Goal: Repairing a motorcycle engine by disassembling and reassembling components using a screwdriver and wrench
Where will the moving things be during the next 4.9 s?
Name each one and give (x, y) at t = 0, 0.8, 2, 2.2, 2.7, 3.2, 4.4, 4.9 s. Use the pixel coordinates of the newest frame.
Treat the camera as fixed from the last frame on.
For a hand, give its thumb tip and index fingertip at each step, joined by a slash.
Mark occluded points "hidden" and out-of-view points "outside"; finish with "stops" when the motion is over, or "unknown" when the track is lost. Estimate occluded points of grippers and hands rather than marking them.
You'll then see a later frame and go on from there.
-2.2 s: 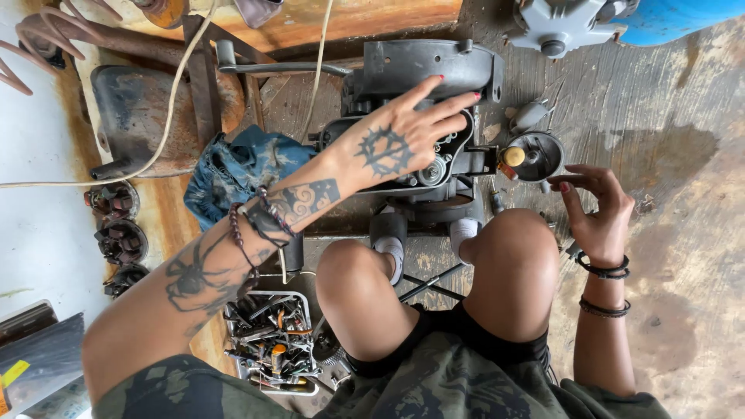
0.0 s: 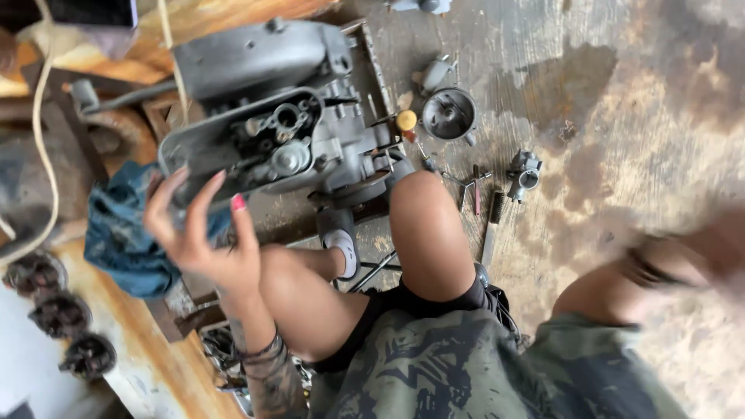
Y-shaped three-way socket wrench: (468, 183) (468, 183) (471, 178) (481, 167) (623, 212) (248, 188) (185, 184) (218, 156)
left hand: (235, 197)/(224, 179) (266, 188)/(219, 158) (262, 194)/(227, 163) (250, 197)/(221, 168) (207, 217)/(190, 197) (170, 256)/(135, 241) (195, 171)/(196, 168) (144, 172)/(143, 160)

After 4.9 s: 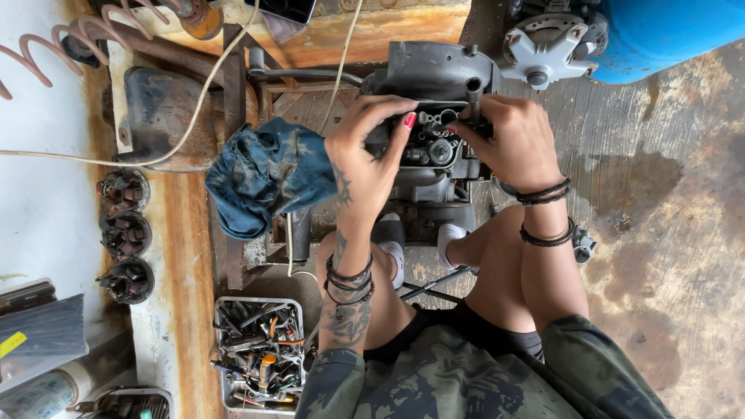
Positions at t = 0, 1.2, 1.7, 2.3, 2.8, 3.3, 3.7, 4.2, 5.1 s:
Y-shaped three-way socket wrench: (475, 119) (452, 127) (447, 123) (455, 109) (418, 99) (444, 119) (428, 129) (429, 124) (430, 114)
left hand: (410, 113)/(416, 104) (428, 87)/(418, 89) (356, 87)/(361, 53) (397, 132)/(373, 93) (428, 130)/(406, 118) (469, 176)/(447, 166) (378, 99)/(382, 89) (377, 124)/(344, 94) (380, 141)/(347, 100)
right hand: (461, 128)/(471, 123) (473, 123)/(477, 83) (389, 187)/(377, 157) (363, 96)/(382, 106) (389, 38)/(406, 84) (469, 33)/(462, 61) (456, 167)/(432, 155) (390, 90)/(385, 85) (391, 161)/(364, 132)

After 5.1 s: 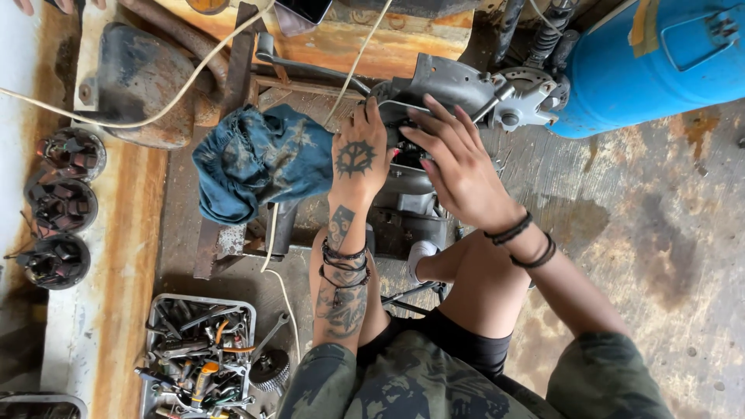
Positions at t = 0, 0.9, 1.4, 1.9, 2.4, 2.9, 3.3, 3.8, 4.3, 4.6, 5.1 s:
Y-shaped three-way socket wrench: (471, 121) (460, 129) (471, 122) (470, 123) (466, 140) (482, 126) (462, 140) (480, 124) (460, 140) (470, 124) (475, 122)
right hand: (427, 159)/(405, 128) (470, 178)/(454, 146) (465, 65)/(458, 48) (438, 179)/(424, 145) (499, 94)/(482, 77) (426, 129)/(390, 111) (496, 93)/(476, 76) (393, 121)/(376, 102) (490, 137)/(482, 89) (399, 167)/(383, 127) (457, 75)/(455, 44)

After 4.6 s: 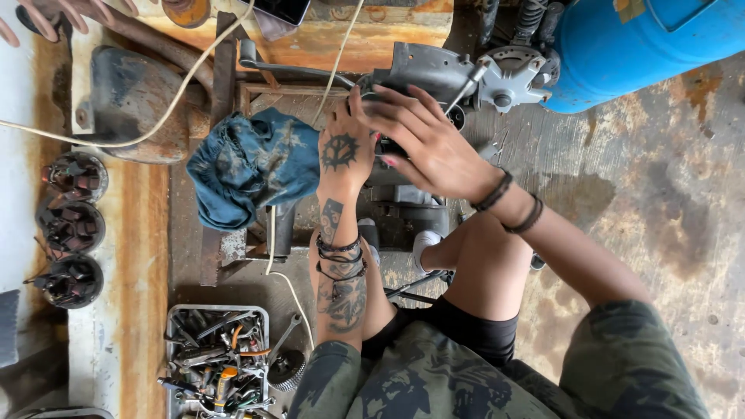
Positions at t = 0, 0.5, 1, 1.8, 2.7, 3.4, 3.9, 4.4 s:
left hand: (371, 128)/(354, 92) (372, 132)/(359, 87) (427, 150)/(356, 74) (423, 144)/(360, 80) (421, 141)/(364, 81) (420, 129)/(365, 86) (422, 141)/(363, 85) (421, 142)/(366, 87)
right hand: (384, 157)/(365, 119) (435, 59)/(432, 28) (409, 167)/(392, 120) (457, 85)/(453, 53) (395, 38)/(391, 20) (388, 155)/(386, 105) (375, 72)/(364, 53) (407, 21)/(407, 21)

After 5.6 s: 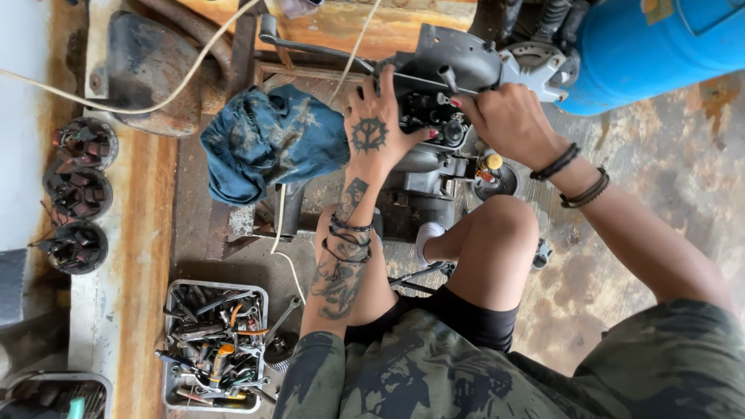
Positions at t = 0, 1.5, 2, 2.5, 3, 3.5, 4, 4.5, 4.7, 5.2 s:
Y-shaped three-way socket wrench: (459, 93) (459, 113) (469, 113) (468, 117) (465, 115) (462, 114) (452, 103) (461, 107) (449, 109) (572, 105)
left hand: (436, 131)/(387, 68) (430, 135)/(384, 73) (496, 144)/(484, 106) (537, 172)/(514, 162) (436, 97)/(470, 122) (361, 81)/(407, 98) (379, 82)/(415, 101) (374, 82)/(408, 103) (379, 83)/(413, 104) (381, 86)/(406, 108)
right hand: (457, 100)/(496, 124) (459, 80)/(477, 88) (473, 109)/(464, 62) (447, 90)/(477, 85) (463, 116)/(475, 88) (440, 119)/(461, 108) (505, 88)/(523, 49) (487, 71)/(491, 41) (456, 66)/(452, 33) (625, 72)/(631, 31)

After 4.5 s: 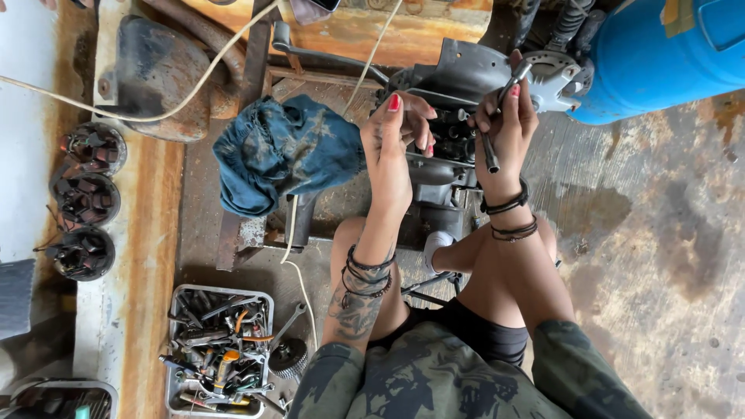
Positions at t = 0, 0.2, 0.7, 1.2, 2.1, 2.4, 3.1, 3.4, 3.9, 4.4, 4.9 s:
Y-shaped three-way socket wrench: (484, 121) (473, 124) (600, 123) (573, 111) (559, 97) (556, 93) (549, 99) (551, 98) (532, 102) (523, 104) (544, 96)
left hand: (399, 98)/(432, 119) (405, 100)/(438, 120) (407, 103)/(431, 125) (477, 114)/(479, 114) (481, 116)/(486, 115) (485, 119)/(490, 118) (562, 190)/(587, 138) (550, 149)/(550, 143) (441, 92)/(417, 54) (423, 95)/(403, 60) (429, 93)/(424, 67)
right hand: (511, 84)/(515, 52) (479, 79)/(475, 44) (655, 88)/(663, 46) (599, 84)/(589, 52) (550, 62)/(520, 45) (540, 65)/(505, 49) (531, 65)/(543, 17) (575, 61)/(562, 43) (543, 141)/(550, 141) (510, 113)/(518, 105) (567, 71)/(565, 92)

